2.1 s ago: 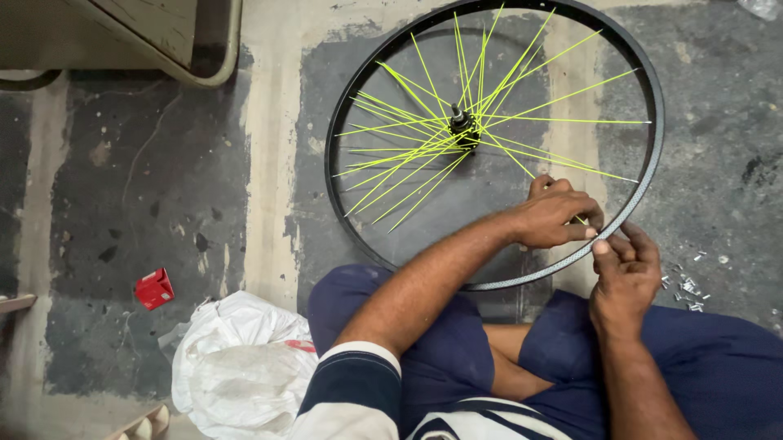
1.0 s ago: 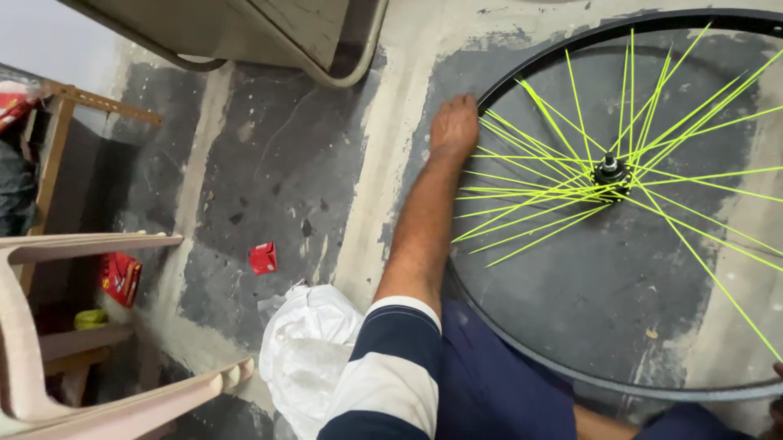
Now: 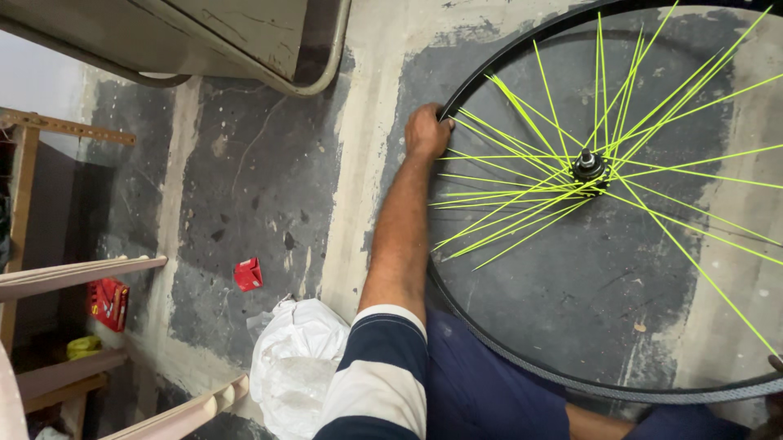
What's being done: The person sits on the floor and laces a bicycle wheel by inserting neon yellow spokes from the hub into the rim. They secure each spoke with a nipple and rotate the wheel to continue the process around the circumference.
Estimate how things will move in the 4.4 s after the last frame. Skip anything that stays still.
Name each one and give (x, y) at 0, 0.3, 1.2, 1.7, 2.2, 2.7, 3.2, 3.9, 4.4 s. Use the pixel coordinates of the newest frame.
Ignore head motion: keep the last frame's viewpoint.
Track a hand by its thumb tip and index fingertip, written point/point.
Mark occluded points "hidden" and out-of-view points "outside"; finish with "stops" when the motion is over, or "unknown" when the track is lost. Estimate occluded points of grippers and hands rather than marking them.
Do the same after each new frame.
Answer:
black bicycle wheel with neon yellow spokes: (612, 189) (608, 193) (601, 202) (605, 207) (602, 207) (602, 203) (607, 204) (601, 207) (592, 211)
left hand: (451, 122)/(442, 113) (451, 116)/(446, 98) (476, 86)/(465, 82) (480, 89)/(469, 92) (473, 85)/(468, 88) (470, 82)/(468, 83) (499, 66)/(497, 51) (503, 60)/(508, 50) (550, 32)/(560, 25)
right hand: (767, 361)/(766, 357) (769, 364)/(767, 360) (762, 364)/(756, 361) (762, 368)/(753, 364) (764, 371)/(753, 367) (761, 368)/(746, 362) (763, 368)/(746, 362) (734, 360)/(724, 361) (717, 366)/(710, 368)

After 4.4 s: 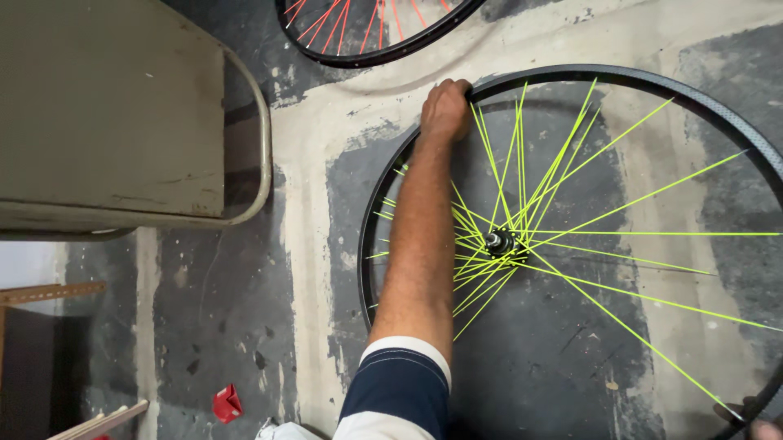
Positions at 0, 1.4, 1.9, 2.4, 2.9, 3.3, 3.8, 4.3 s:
black bicycle wheel with neon yellow spokes: (557, 254) (543, 260) (600, 294) (610, 314) (598, 300) (608, 280) stops
left hand: (459, 99)/(468, 89) (654, 168)/(680, 144) (742, 425)/(738, 411) (725, 404)/(710, 384) outside/(780, 312) outside outside outside
right hand: (740, 388)/(735, 388) (752, 430)/(722, 412) outside/(710, 416) outside/(703, 417) (709, 433)/(712, 409) (720, 434)/(722, 409) outside/(729, 426) outside/(728, 425)

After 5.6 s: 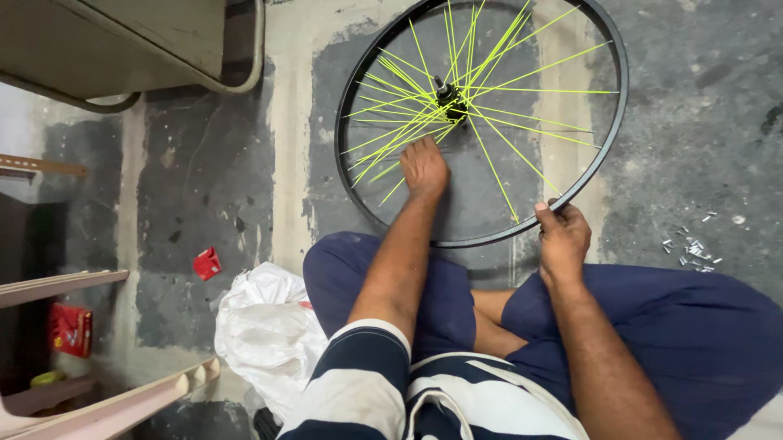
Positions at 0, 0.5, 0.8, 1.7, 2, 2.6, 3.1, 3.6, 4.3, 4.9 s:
left hand: (433, 151)/(430, 142) (507, 161)/(494, 159) (541, 161)/(532, 113) (445, 158)/(438, 156) (476, 137)/(477, 148) (433, 110)/(433, 104) (439, 107)/(441, 97) (436, 108)/(437, 97) (425, 114)/(423, 102) (505, 184)/(511, 187)
right hand: (540, 207)/(547, 202) (539, 205)/(544, 202) (540, 203)/(546, 200) (533, 211)/(539, 228) (552, 207)/(548, 225) (567, 202)/(547, 224) (564, 201)/(547, 225) (566, 201)/(551, 223) (569, 200)/(554, 223) (554, 206)/(557, 225)

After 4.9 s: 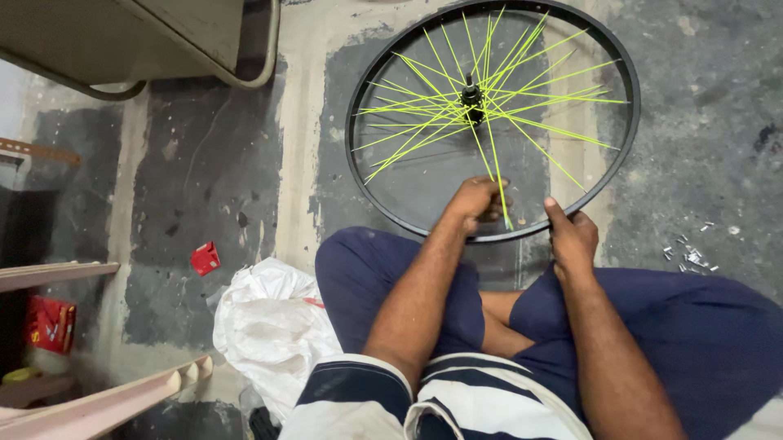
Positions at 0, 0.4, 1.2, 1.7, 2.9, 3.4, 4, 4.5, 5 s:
black bicycle wheel with neon yellow spokes: (489, 117) (484, 125) (484, 117) (469, 123) (473, 126) (475, 127) (474, 124) stops
left hand: (501, 183)/(505, 186) (524, 187)/(525, 183) (537, 205)/(533, 215) (550, 191)/(544, 195) (553, 191)/(545, 195) (555, 191)/(548, 195) (556, 190)/(549, 195) (556, 190)/(547, 190) (553, 196)/(540, 183)
right hand: (550, 200)/(552, 219) (545, 208)/(546, 228) (570, 240)/(568, 228) (570, 231)/(570, 220) (579, 204)/(593, 209) (568, 212)/(574, 206) (560, 211)/(569, 207) stops

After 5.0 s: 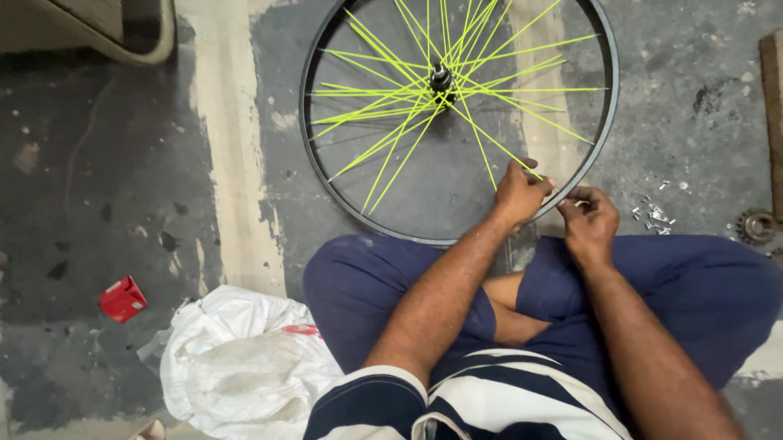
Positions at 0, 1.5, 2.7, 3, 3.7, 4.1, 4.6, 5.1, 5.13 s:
black bicycle wheel with neon yellow spokes: (456, 98) (468, 96) (469, 101) (470, 99) (476, 99) stops
left hand: (553, 180)/(533, 166) (561, 187)/(564, 170) (565, 184)/(573, 171) (567, 185)/(574, 169) (538, 162)/(515, 157) (535, 184)/(529, 179) (555, 177)/(543, 157) (525, 202)/(519, 196) (526, 201)/(520, 194)
right hand: (562, 200)/(569, 195) (562, 203)/(574, 191) (569, 205)/(565, 197) (576, 197)/(572, 193) (571, 195)/(567, 191) stops

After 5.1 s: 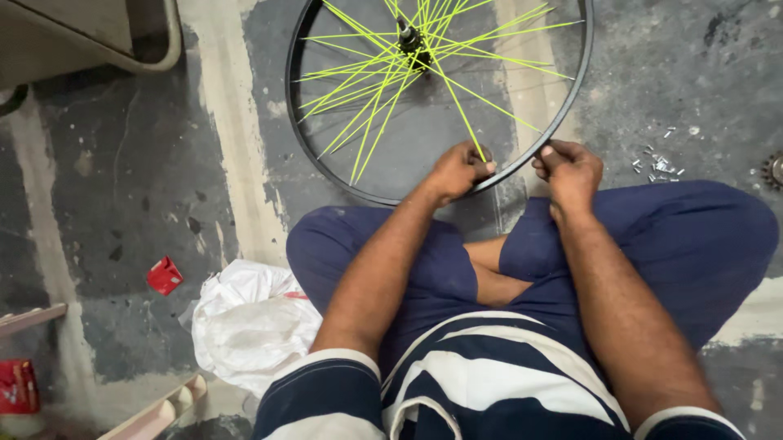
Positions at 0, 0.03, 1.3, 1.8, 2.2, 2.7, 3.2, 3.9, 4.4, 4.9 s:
black bicycle wheel with neon yellow spokes: (434, 66) (435, 65) (414, 75) (415, 77) (417, 76) (417, 73) (417, 73) (418, 71) (419, 73) (411, 73)
left hand: (495, 167)/(490, 162) (496, 166)/(491, 159) (514, 144)/(506, 139) (515, 145)/(507, 139) (516, 144)/(508, 139) (514, 144)/(507, 139) (514, 144)/(507, 139) (515, 145)/(507, 139) (516, 142)/(508, 140) (517, 161)/(522, 139)
right hand: (544, 149)/(544, 145) (543, 149)/(544, 145) (517, 167)/(532, 165) (521, 164)/(535, 163) (522, 164)/(535, 164) (522, 163)/(535, 162) (522, 164)/(535, 162) (522, 165)/(536, 164) (523, 163)/(536, 160) (520, 166)/(528, 159)

